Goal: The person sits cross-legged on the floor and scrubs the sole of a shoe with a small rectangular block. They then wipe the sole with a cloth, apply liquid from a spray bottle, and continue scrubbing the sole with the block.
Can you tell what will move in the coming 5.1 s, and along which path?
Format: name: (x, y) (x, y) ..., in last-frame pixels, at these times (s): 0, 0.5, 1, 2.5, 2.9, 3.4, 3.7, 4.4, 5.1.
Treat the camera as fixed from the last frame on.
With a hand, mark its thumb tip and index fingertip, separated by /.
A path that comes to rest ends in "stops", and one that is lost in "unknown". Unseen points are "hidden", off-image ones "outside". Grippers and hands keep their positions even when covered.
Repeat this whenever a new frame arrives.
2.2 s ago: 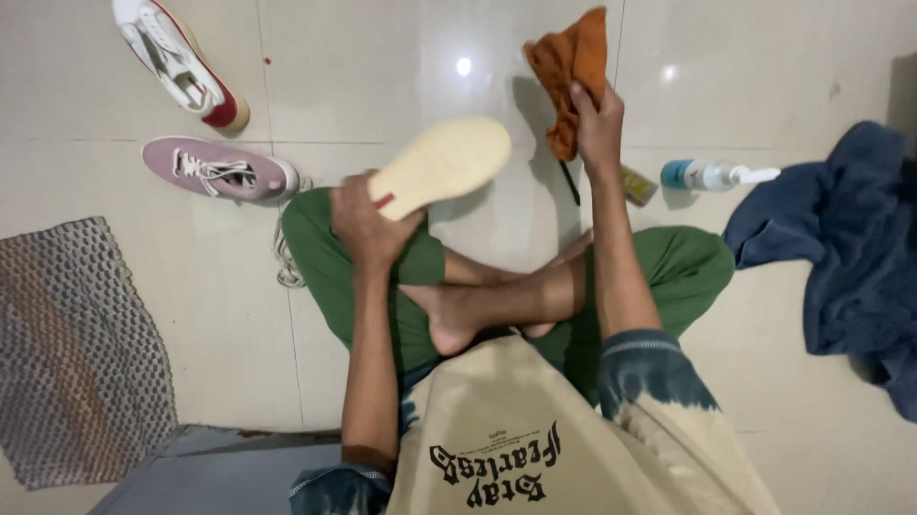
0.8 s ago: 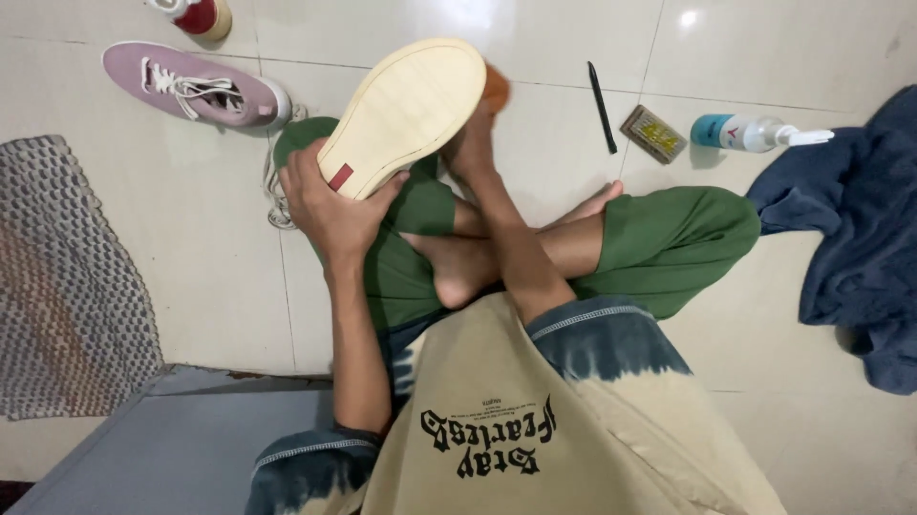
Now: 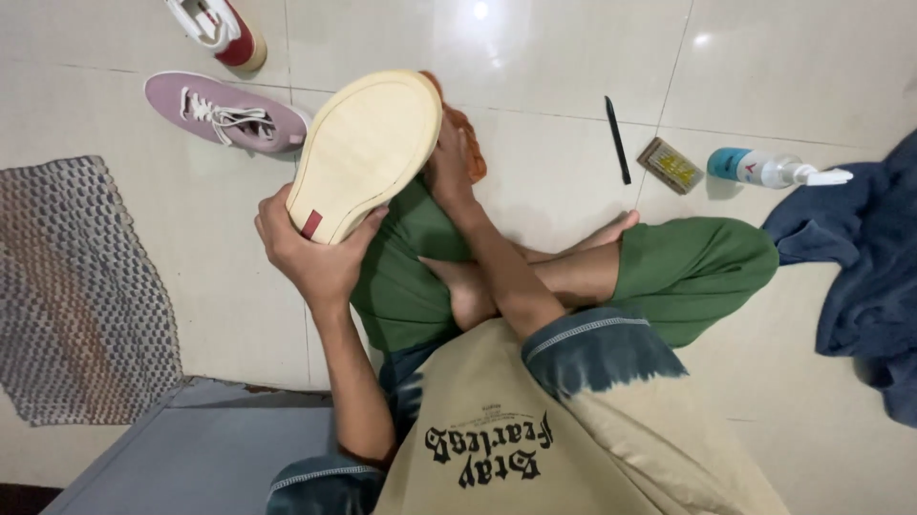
sneaker with cream sole and red stripe: (364, 154) (411, 150) (456, 135) (506, 140) (510, 144) (509, 145) (511, 143) (505, 145) (517, 149)
orange cloth: (463, 136) (562, 81) (511, 182) (548, 100) (548, 147) (549, 126) (554, 154) (549, 124) (582, 129)
left hand: (382, 205)/(300, 187) (415, 203)/(340, 176) (423, 184)/(383, 136) (484, 167)/(466, 136) (480, 175)/(467, 135) (482, 176)/(469, 135) (482, 175)/(469, 135) (482, 174)/(468, 133) (481, 176)/(469, 143)
right hand: (423, 130)/(412, 103) (546, 120)/(559, 82) (524, 192)/(527, 170) (549, 115)/(548, 97) (526, 198)/(541, 149) (532, 165)/(535, 114) (542, 186)/(536, 149) (537, 147)/(531, 105) (580, 146)/(598, 108)

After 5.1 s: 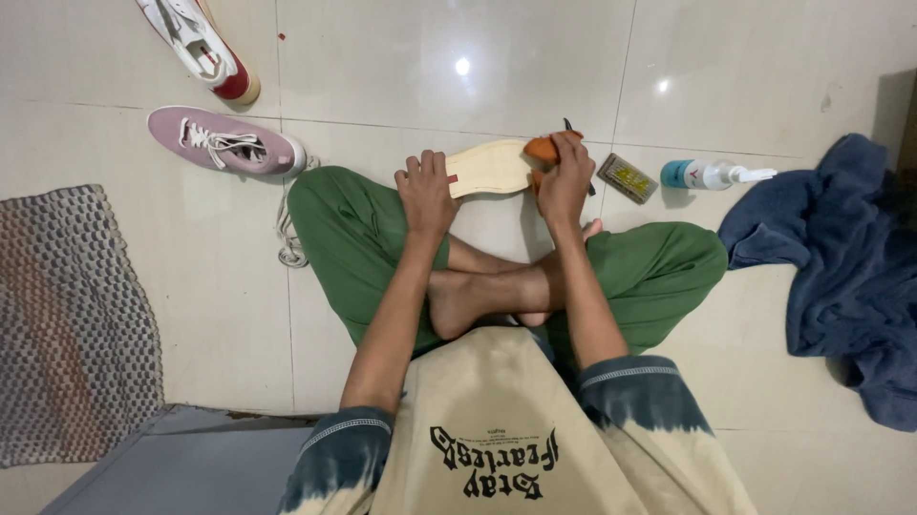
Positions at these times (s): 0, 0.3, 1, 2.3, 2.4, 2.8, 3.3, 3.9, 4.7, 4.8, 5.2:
orange cloth: (542, 152) (530, 151) (512, 197) (517, 170) (502, 162) (509, 207) (522, 154) (503, 240) (585, 53) stops
right hand: (542, 167)/(554, 132) (518, 178)/(522, 143) (509, 210)/(521, 176) (514, 192)/(532, 148) (496, 189)/(511, 142) (501, 232)/(516, 196) (496, 188)/(505, 142) (520, 229)/(507, 222) (605, 165)/(632, 141) (629, 188)/(674, 175) (682, 162)/(738, 160)

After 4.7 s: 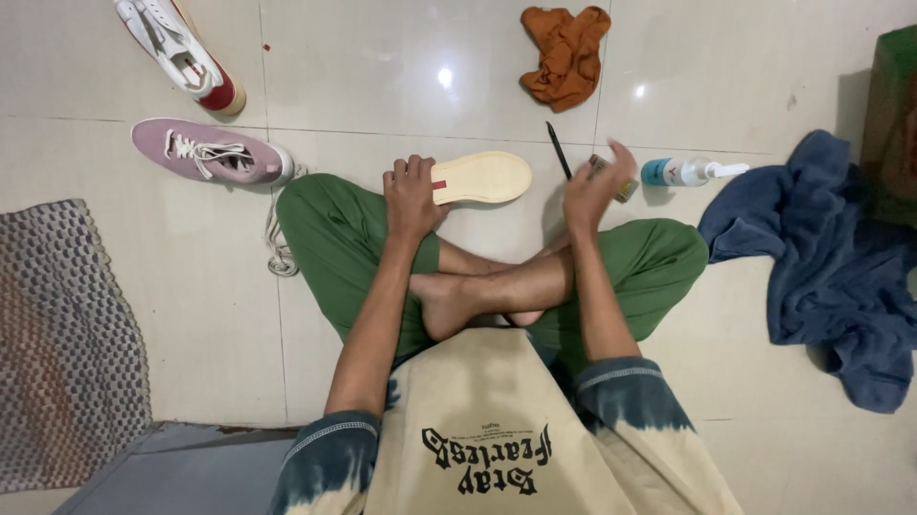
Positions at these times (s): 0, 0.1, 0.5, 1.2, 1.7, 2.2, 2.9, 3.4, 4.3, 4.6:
spray bottle with blue label: (683, 173) (683, 173) (688, 170) (539, 222) (519, 258) (525, 279) (515, 287) (537, 255) (513, 267) (502, 270)
right hand: (588, 165)/(612, 141) (611, 187)/(654, 172) (661, 160)/(714, 157) (562, 213)/(551, 202) (523, 246)/(577, 222) (531, 274)/(531, 226) (558, 250)/(508, 225) (578, 215)/(546, 209) (489, 232)/(520, 202) (478, 253)/(491, 212)

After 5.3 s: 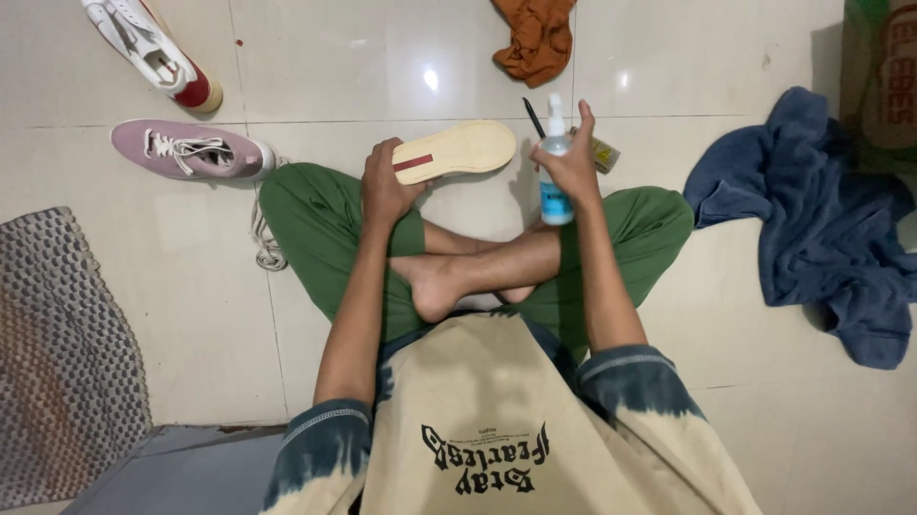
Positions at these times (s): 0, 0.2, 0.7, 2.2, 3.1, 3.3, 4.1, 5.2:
spray bottle with blue label: (556, 169) (541, 117) (527, 97) (527, 108) (537, 101) (538, 100) (540, 92) (544, 93)
right hand: (538, 151)/(582, 99) (520, 103)/(573, 55) (510, 84)/(530, 69) (505, 90)/(554, 59) (521, 74)/(541, 47) (518, 71)/(545, 50) (529, 55)/(541, 48) (531, 55)/(581, 17)

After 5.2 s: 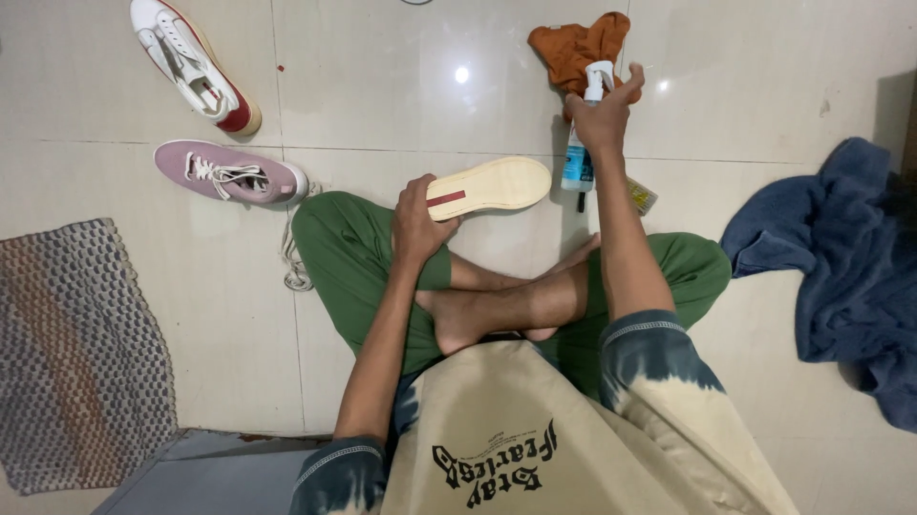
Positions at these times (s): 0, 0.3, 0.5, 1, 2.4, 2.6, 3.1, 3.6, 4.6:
orange cloth: (577, 53) (584, 71) stops
spray bottle with blue label: (585, 136) (606, 129) (604, 132) (582, 156) (575, 173) (565, 211) (544, 233) (557, 267) (520, 266)
right hand: (574, 98)/(631, 63) (612, 79)/(637, 71) (603, 81)/(623, 76) (573, 134)/(590, 121) (557, 176)/(597, 134) (563, 188)/(587, 154) (538, 208)/(558, 179) (595, 237)/(566, 232) (500, 246)/(510, 212)

